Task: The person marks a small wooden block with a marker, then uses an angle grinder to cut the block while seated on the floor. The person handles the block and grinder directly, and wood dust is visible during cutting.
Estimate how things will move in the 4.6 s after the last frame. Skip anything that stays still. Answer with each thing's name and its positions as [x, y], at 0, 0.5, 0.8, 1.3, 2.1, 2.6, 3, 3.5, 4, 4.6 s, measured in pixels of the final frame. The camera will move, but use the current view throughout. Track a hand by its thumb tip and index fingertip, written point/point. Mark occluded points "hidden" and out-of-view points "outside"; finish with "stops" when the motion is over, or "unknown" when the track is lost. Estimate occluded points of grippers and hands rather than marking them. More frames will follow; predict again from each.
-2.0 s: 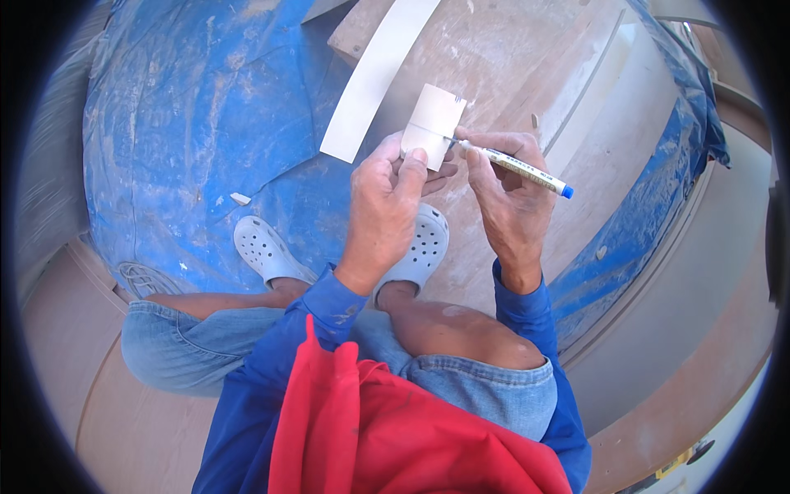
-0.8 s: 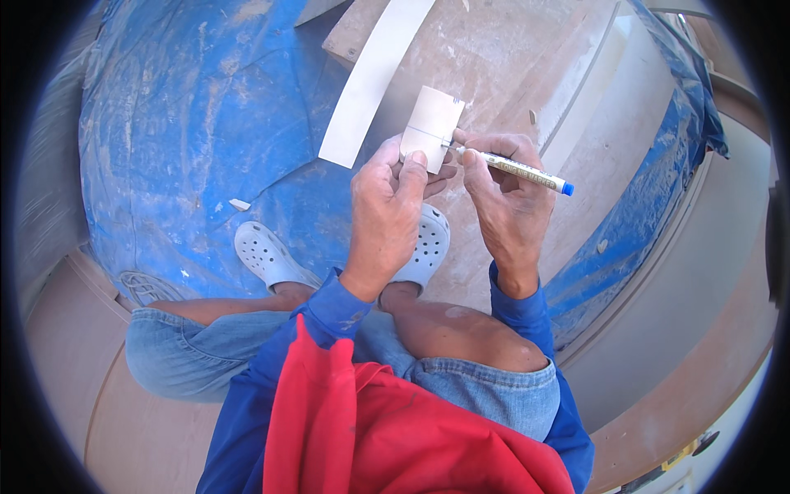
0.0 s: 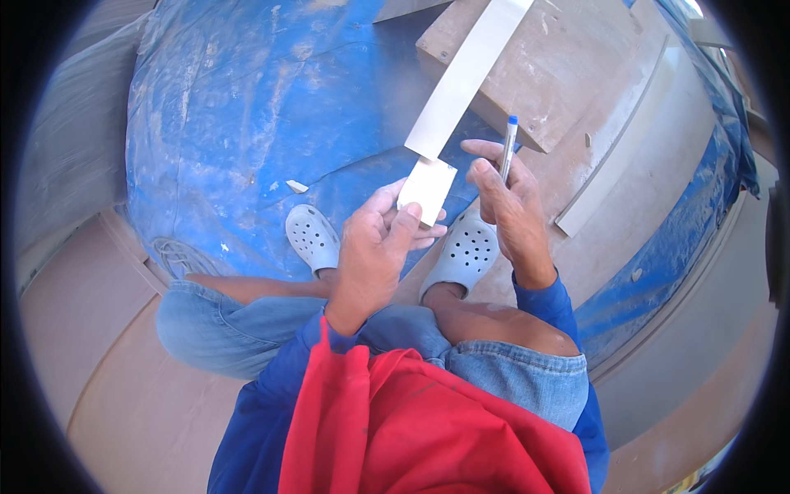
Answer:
small wooden block: [427, 190] [414, 167] [413, 162] [415, 165] [416, 166] [403, 163] [511, 107] [582, 54] [588, 61] [588, 61]
white marker with blue end: [507, 151] [481, 142] [480, 141] [478, 143] [479, 143] [479, 146] [556, 160] [591, 51] [626, 123] [408, 15]
long white strip: [472, 64] [468, 55] [470, 54] [471, 60] [475, 65] [479, 60] outside stops
notched brown plywood sheet: [405, 7] [405, 7] [405, 7] [405, 7] [405, 7] [405, 7] [405, 7] outside outside outside
left hand: [416, 198]/[420, 182] [409, 179]/[411, 159] [410, 176]/[410, 155] [409, 177]/[411, 157] [411, 177]/[412, 158] [395, 184]/[393, 161] [470, 137]/[446, 106] [418, 21]/[403, 25] [426, 71]/[428, 63] outside/[403, 11]
right hand: [477, 157]/[470, 149] [444, 156]/[441, 161] [442, 156]/[445, 158] [444, 163]/[442, 164] [444, 163]/[442, 164] [447, 156]/[450, 158] [525, 161]/[515, 141] [582, 66]/[579, 71] [605, 121]/[598, 111] [412, 30]/outside

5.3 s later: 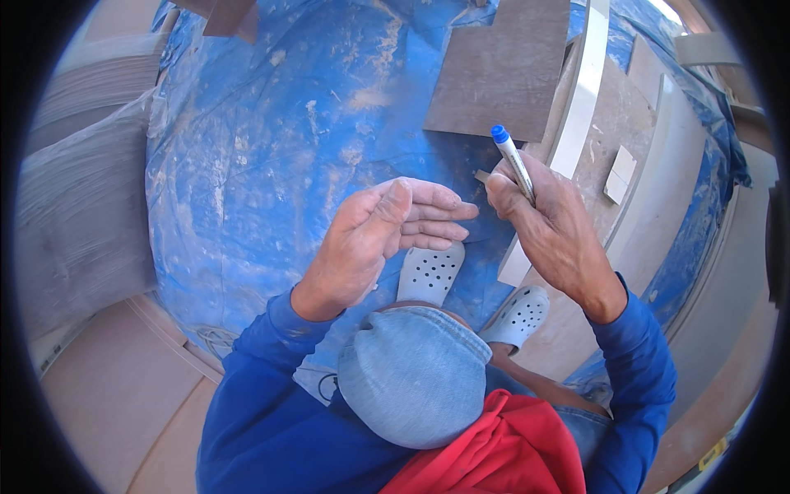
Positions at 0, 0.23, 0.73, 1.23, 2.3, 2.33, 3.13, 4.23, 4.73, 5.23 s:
white marker with blue end: [515, 164] [499, 192] [643, 105] [560, 111] hidden hidden hidden [588, 231] [585, 241] [587, 254]
notched brown plywood sheet: [500, 74] [500, 74] [500, 74] [498, 61] [411, 69] [418, 67] [588, 132] [590, 130] [592, 143] [602, 154]
left hand: [398, 175]/[452, 201] [439, 205]/[440, 202] [444, 104]/[456, 125] [432, 95]/[435, 97] [312, 169]/[323, 157] [315, 168]/[327, 155] [440, 164]/[452, 162] [577, 172]/[586, 144] [593, 173]/[616, 142] [595, 179]/[621, 146]
right hand: [495, 192]/[498, 194] [513, 198]/[510, 198] [626, 108]/[621, 113] [549, 111]/[586, 121] unknown

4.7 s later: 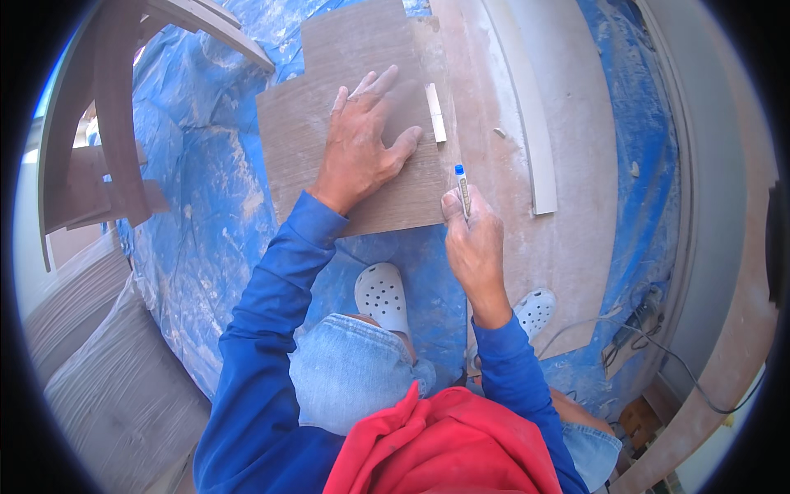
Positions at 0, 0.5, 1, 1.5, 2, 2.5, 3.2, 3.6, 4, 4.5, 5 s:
white marker with blue end: [463, 193] [472, 204] [470, 205] [467, 206] [468, 206] [469, 204] [519, 153] [449, 112] [450, 110] [449, 109] [511, 87]
right hand: [448, 197]/[449, 201] [452, 200]/[448, 207] [453, 202]/[448, 209] [450, 207]/[451, 214] [451, 202]/[450, 211] [452, 205]/[452, 214] [499, 147]/[490, 155] [451, 143]/[443, 85] [447, 141]/[439, 87] [441, 141]/[439, 84] [483, 103]/[479, 97]

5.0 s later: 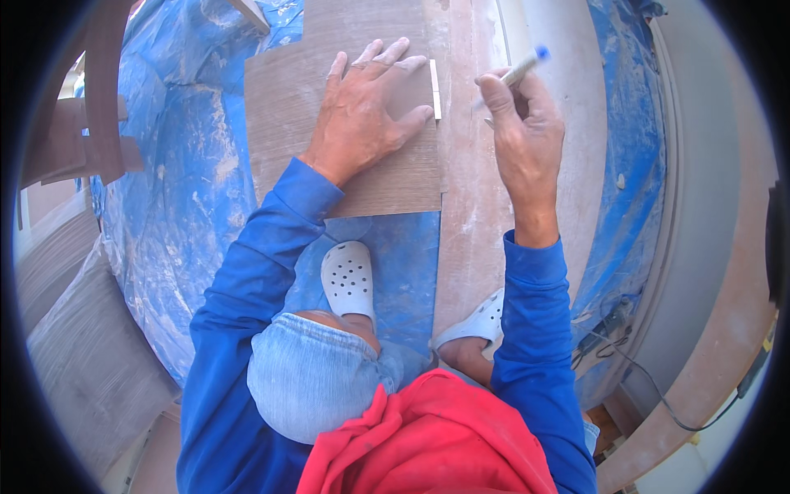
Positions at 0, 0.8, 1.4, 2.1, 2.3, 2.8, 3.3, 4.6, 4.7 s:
white marker with blue end: [516, 74] [454, 113] [455, 145] [446, 113] [446, 101] [471, 97] [475, 68] [433, 106] [434, 99]
notched brown plywood sheet: [344, 103] [344, 104] [343, 103] [343, 102] [343, 102] [344, 103] [345, 103] [311, 118] [296, 131]
right hand: [484, 86]/[480, 79] [444, 111]/[442, 82] [445, 126]/[444, 97] [435, 106]/[437, 76] [434, 99]/[437, 71] [451, 90]/[461, 92] [454, 60]/[456, 57] [412, 117]/[457, 99] [411, 111]/[452, 97]

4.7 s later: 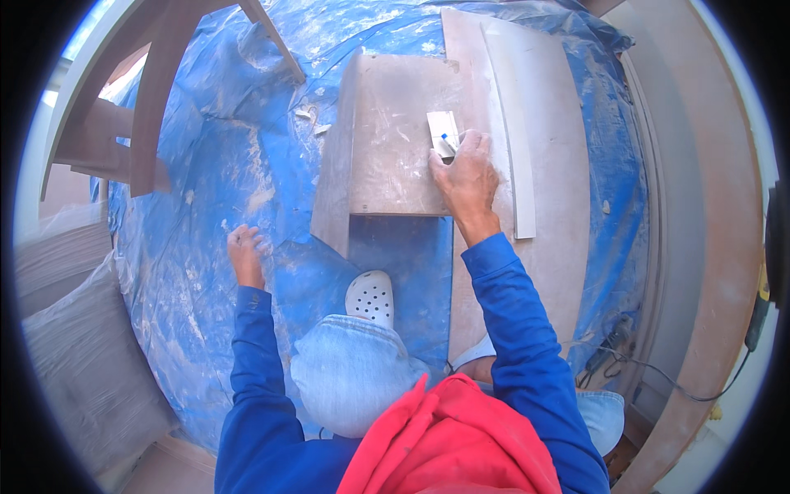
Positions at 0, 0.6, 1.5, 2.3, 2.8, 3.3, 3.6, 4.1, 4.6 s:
small wooden block: [443, 132] [583, 124] [768, 288] [766, 278] [757, 265] [763, 275] [758, 277] [752, 284] [758, 251]
white marker with blue end: [448, 144] [585, 151] [758, 319] [757, 305] [738, 306] [743, 306] [745, 315] [744, 305] [758, 266]
left hand: [242, 224]/[246, 224] [587, 127]/[567, 111] [765, 217]/[770, 212] [748, 189]/[757, 204] [752, 258]/[745, 254] [770, 260]/[768, 256] [760, 255]/[757, 250] [752, 275]/[744, 259] [749, 211]/[750, 173]
right hand: [431, 154]/[462, 143] [559, 162]/[594, 146] [748, 292]/[764, 280] [760, 287]/[757, 266] [739, 281]/[749, 273] [740, 283]/[752, 268] [747, 285]/[750, 269] [748, 287]/[740, 275] [760, 258]/[752, 243]

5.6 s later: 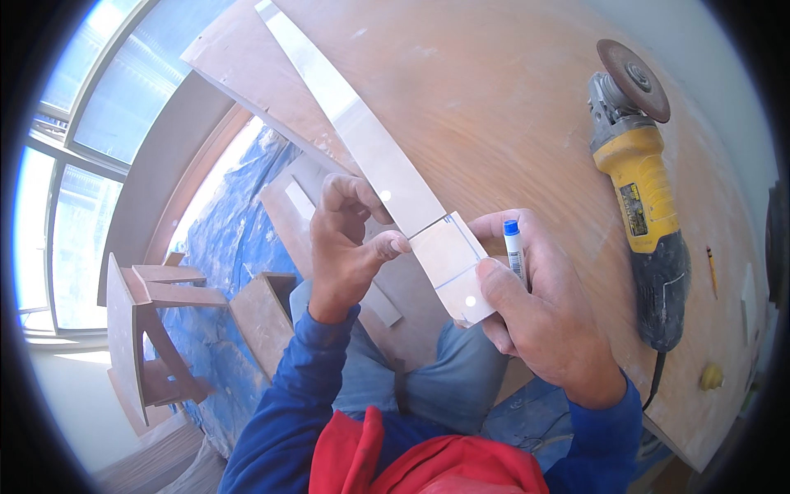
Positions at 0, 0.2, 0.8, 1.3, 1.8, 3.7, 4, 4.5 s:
small wooden block: [456, 269] [454, 269] [456, 270] [459, 271] [456, 271] [472, 308] [439, 323] [395, 314]
white marker with blue end: [515, 254] [516, 252] [519, 255] [524, 256] [521, 258] [510, 312] [488, 330] [438, 321]
long white strip: [355, 123] [355, 126] [357, 129] [360, 132] [356, 131] [373, 125] [348, 143] [326, 150]
left hand: [417, 247]/[372, 198] [415, 247]/[372, 199] [410, 245]/[373, 201] [417, 245]/[375, 201] [417, 246]/[372, 200] [401, 181]/[413, 188] [366, 202]/[384, 191] [353, 225]/[381, 201]
right hand: [482, 261]/[477, 250] [482, 266]/[476, 257] [476, 263]/[472, 247] [482, 261]/[480, 246] [480, 263]/[476, 248] [461, 330]/[470, 276] [428, 346]/[439, 294] [381, 333]/[397, 292]

